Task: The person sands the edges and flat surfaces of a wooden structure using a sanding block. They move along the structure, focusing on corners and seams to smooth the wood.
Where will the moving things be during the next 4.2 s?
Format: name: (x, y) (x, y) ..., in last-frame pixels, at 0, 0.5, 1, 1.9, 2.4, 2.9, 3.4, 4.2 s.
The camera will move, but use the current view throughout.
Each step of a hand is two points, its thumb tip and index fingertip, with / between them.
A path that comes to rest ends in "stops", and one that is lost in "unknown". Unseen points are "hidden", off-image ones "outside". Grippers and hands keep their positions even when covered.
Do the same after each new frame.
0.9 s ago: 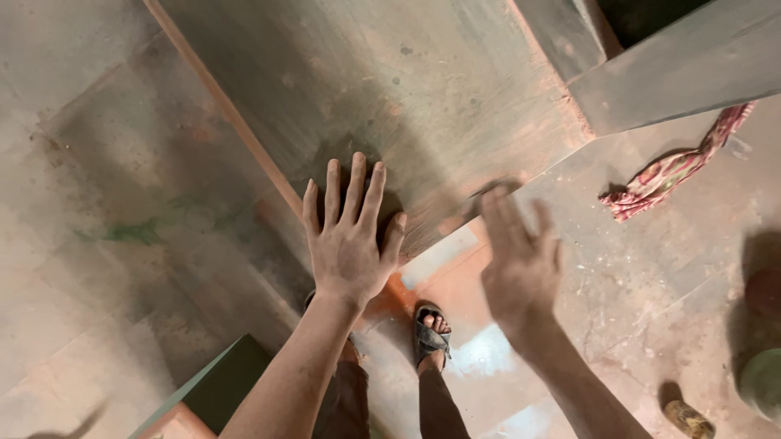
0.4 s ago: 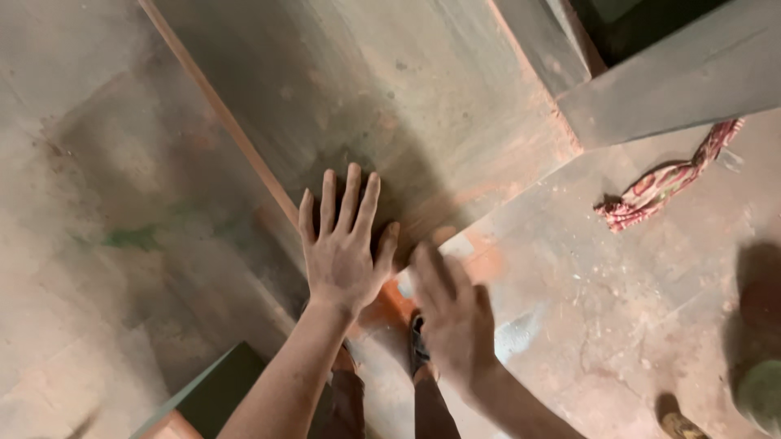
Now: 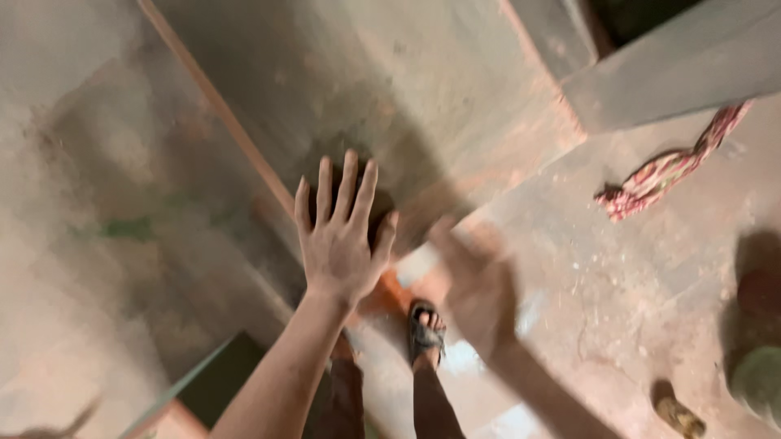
small dark sanding block: (443, 228) (437, 232) (475, 210) (433, 239) (455, 222) (472, 207) (465, 212) (423, 232)
right hand: (514, 239)/(468, 210) (459, 263)/(460, 234) (466, 253)/(470, 222) (461, 256)/(461, 232) (458, 257)/(446, 226) (481, 241)/(472, 210) (477, 252)/(469, 218) (481, 226)/(474, 189)

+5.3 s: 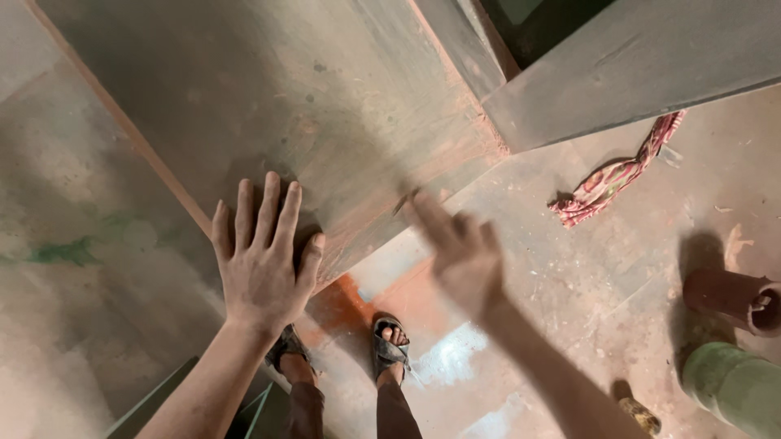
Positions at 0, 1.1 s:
small dark sanding block: (408, 202) (515, 206)
left hand: (318, 235)/(293, 184) (299, 236)/(276, 186)
right hand: (463, 229)/(415, 199) (511, 219)/(518, 173)

